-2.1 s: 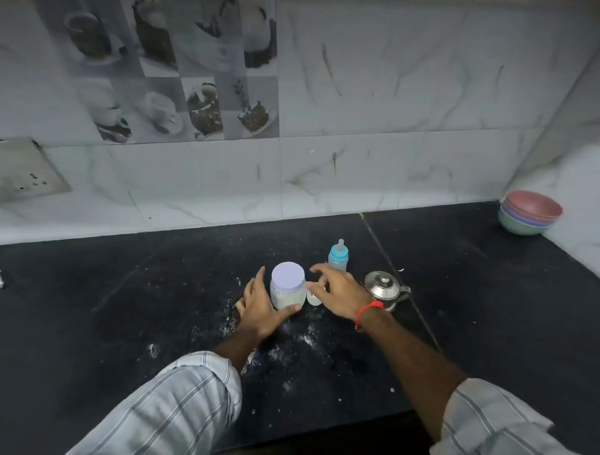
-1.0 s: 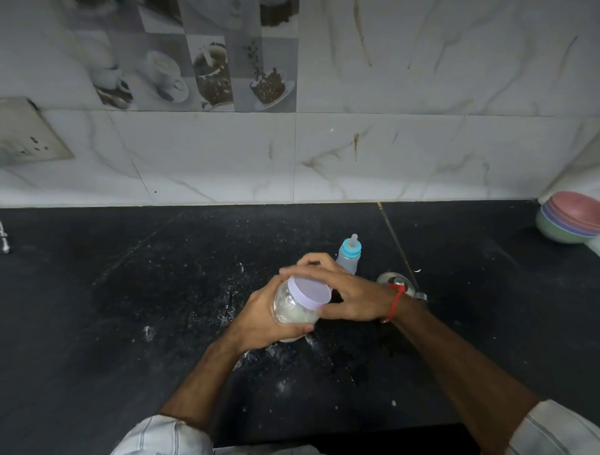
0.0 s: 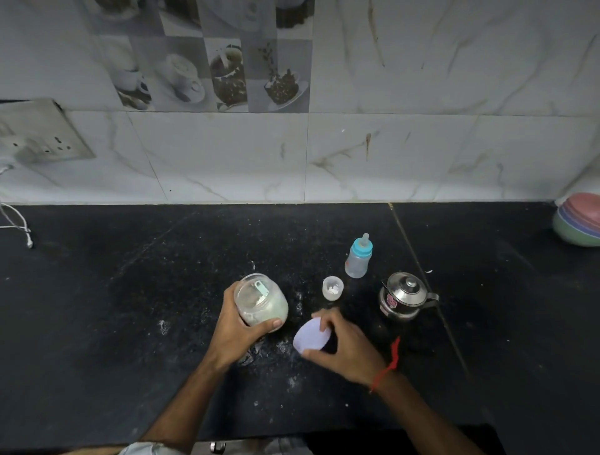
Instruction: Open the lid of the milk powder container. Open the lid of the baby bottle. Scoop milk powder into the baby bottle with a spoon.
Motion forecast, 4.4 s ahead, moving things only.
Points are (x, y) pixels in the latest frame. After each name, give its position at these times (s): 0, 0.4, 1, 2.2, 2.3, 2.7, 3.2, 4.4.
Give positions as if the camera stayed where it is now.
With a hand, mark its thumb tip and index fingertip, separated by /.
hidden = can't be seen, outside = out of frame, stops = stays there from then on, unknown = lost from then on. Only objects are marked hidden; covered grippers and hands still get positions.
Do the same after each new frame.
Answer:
lavender jar lid: (311, 336) (308, 349) stops
translucent baby bottle: (357, 265) (357, 265) (352, 259) (230, 298) (228, 301) (227, 306) (233, 313) (225, 315)
blue bottle lid with nipple: (363, 246) (363, 246) (358, 242) (315, 303) (312, 301) (307, 311) hidden (307, 314)
left hand: (282, 323)/(250, 282) (287, 330)/(240, 275) (315, 302)/(308, 276) (252, 304)/(237, 282) (249, 308)/(234, 284) (248, 314)/(232, 291) (254, 317)/(242, 299) (244, 319)/(223, 302)
right hand: (304, 355)/(321, 331) (316, 322)/(330, 302) (347, 248)/(362, 238) (310, 320)/(312, 294) (309, 317)/(312, 292) (298, 306)/(303, 287) (254, 291)/(268, 284) (271, 288)/(273, 285)

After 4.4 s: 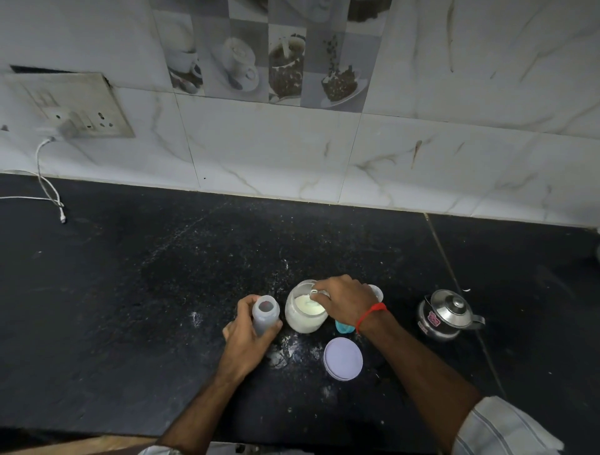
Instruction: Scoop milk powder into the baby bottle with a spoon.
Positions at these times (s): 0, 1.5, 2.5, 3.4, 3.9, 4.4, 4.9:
translucent baby bottle: (266, 316) hidden (262, 313) (307, 275) (306, 269) stops
mint green measuring scoop: (318, 294) hidden (322, 282) (328, 249) (327, 253) (328, 255) (327, 259)
left hand: (282, 322)/(262, 301) (321, 321)/(297, 284) (289, 312)/(266, 292) (340, 277)/(280, 227) (316, 273)/(282, 222) (316, 278)/(294, 222) (316, 280)/(304, 229)
right hand: (312, 293)/(311, 289) (307, 301)/(313, 300) (331, 276)/(332, 281) (336, 240)/(337, 242) (337, 252)/(335, 250) (342, 256)/(338, 252) (347, 263)/(341, 256)

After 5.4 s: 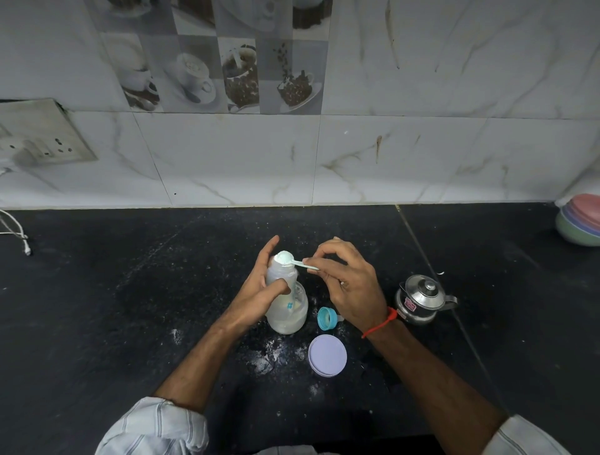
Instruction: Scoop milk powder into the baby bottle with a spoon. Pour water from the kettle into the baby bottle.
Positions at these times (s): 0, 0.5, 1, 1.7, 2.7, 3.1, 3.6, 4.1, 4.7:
mint green measuring scoop: (296, 263) (296, 264) (302, 259) (319, 261) (304, 250) (302, 258) (334, 278) (313, 353) (295, 361)
left hand: (288, 288)/(283, 237) (290, 289)/(283, 239) (295, 288)/(281, 238) (299, 284)/(271, 223) (302, 280)/(261, 224) (303, 284)/(263, 228) (297, 282)/(252, 227) (295, 283)/(254, 231) (300, 288)/(264, 235)
right hand: (325, 265)/(312, 257) (327, 268)/(313, 258) (324, 265)/(318, 256) (330, 267)/(328, 261) (325, 259)/(319, 248) (322, 263)/(316, 255) (357, 281)/(344, 285) (334, 353)/(330, 356) (307, 339)/(317, 312)

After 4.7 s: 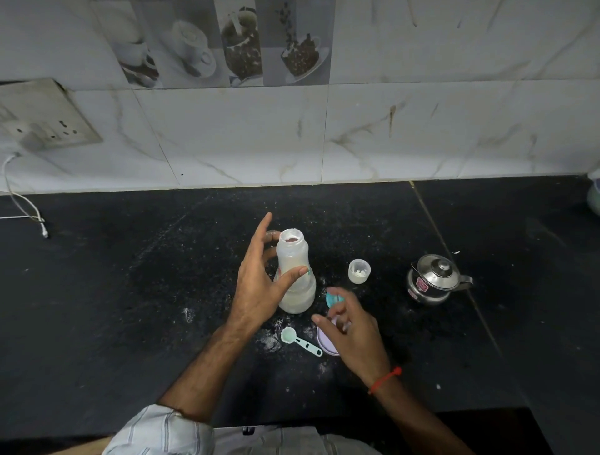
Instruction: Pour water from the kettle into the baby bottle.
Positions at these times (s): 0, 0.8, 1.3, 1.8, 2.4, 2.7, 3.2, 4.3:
translucent baby bottle: (293, 257) (352, 271) (351, 272) (341, 274) (383, 276) (395, 278) (408, 285) (417, 306)
small glass kettle with steel lid: (434, 279) (434, 279) (434, 279) (434, 279) (433, 279) (436, 280) (474, 271) (469, 278)
left hand: (306, 269)/(268, 215) (297, 267)/(294, 251) (306, 268)/(295, 269) (348, 284)/(332, 253) (392, 285)/(380, 255) (404, 288)/(392, 257) (417, 297)/(408, 266) (432, 322)/(420, 283)
right hand: (314, 319)/(324, 293) (326, 283)/(354, 250) (327, 286)/(358, 254) (327, 301)/(341, 254) (457, 268)/(452, 277) (464, 276)/(463, 292) (509, 262)/(511, 270) (476, 264)/(483, 264)

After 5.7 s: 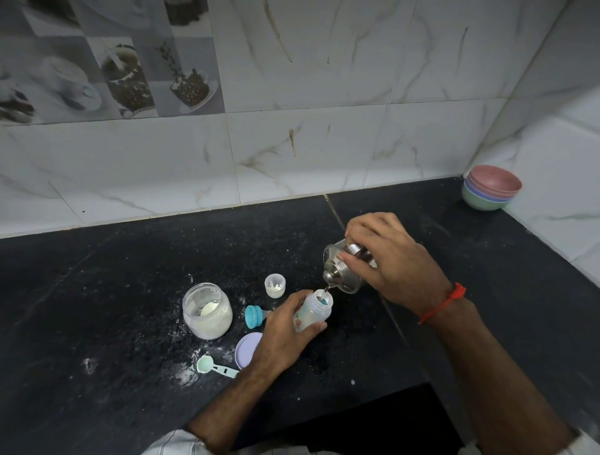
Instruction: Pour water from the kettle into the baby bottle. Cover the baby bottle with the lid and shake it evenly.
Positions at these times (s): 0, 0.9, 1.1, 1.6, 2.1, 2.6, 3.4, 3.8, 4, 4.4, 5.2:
translucent baby bottle: (312, 311) (312, 315) (312, 315) (311, 315) (311, 314) (314, 309) (296, 306) (247, 291) (236, 289) (228, 295) (283, 304)
blue bottle lid with nipple: (255, 316) (255, 316) (255, 316) (255, 316) (255, 316) (255, 316) (255, 316) (255, 316) (255, 316) (252, 319) (304, 289)
small glass kettle with steel lid: (346, 265) (355, 263) (355, 262) (350, 259) (346, 258) (335, 271) (356, 286) (354, 289) (336, 284) stops
left hand: (325, 324)/(312, 291) (324, 328)/(313, 295) (324, 328)/(312, 296) (324, 329)/(313, 297) (324, 327)/(314, 295) (326, 322)/(315, 290) (304, 318)/(292, 288) (259, 304)/(243, 275) (249, 300)/(231, 272) (241, 307)/(221, 275) (302, 316)/(293, 279)
right hand: (343, 253)/(348, 247) (352, 246)/(356, 240) (353, 245)/(358, 239) (352, 243)/(357, 237) (350, 244)/(356, 236) (344, 257)/(350, 253) (377, 282)/(379, 290) (379, 290)/(384, 289) (349, 283)/(351, 278) (256, 327)/(249, 304) (302, 308)/(296, 278)

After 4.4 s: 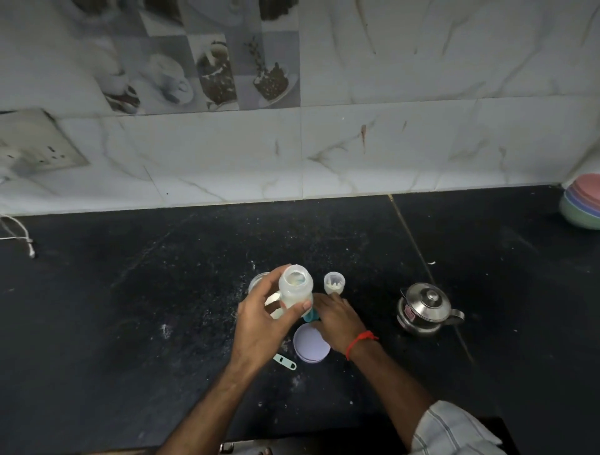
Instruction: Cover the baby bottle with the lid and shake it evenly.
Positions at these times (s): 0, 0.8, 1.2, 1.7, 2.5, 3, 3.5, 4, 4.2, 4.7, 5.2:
translucent baby bottle: (296, 289) (349, 306) (367, 315) (376, 308) (374, 286) (382, 291) (384, 285) (373, 293) (365, 292) (360, 289) (400, 246)
blue bottle lid with nipple: (310, 314) (378, 295) (399, 304) (397, 275) (408, 262) (419, 261) (430, 264) (391, 250) (387, 255) (388, 254) (464, 222)
left hand: (308, 303)/(292, 269) (368, 321)/(361, 282) (385, 334)/(376, 287) (387, 312)/(367, 265) (386, 292)/(366, 245) (396, 298)/(367, 230) (397, 294)/(381, 230) (380, 289)/(358, 234) (373, 285)/(346, 224) (351, 249)/(353, 230) (339, 248)/(337, 238)
right hand: (312, 322)/(307, 298) (369, 313)/(365, 281) (380, 276)/(394, 285) (376, 285)/(386, 258) (380, 267)/(388, 242) (389, 267)/(384, 242) (393, 253)/(406, 234) (389, 255)/(373, 244) (372, 262)/(367, 247) (350, 294)/(404, 208) (404, 240)/(457, 206)

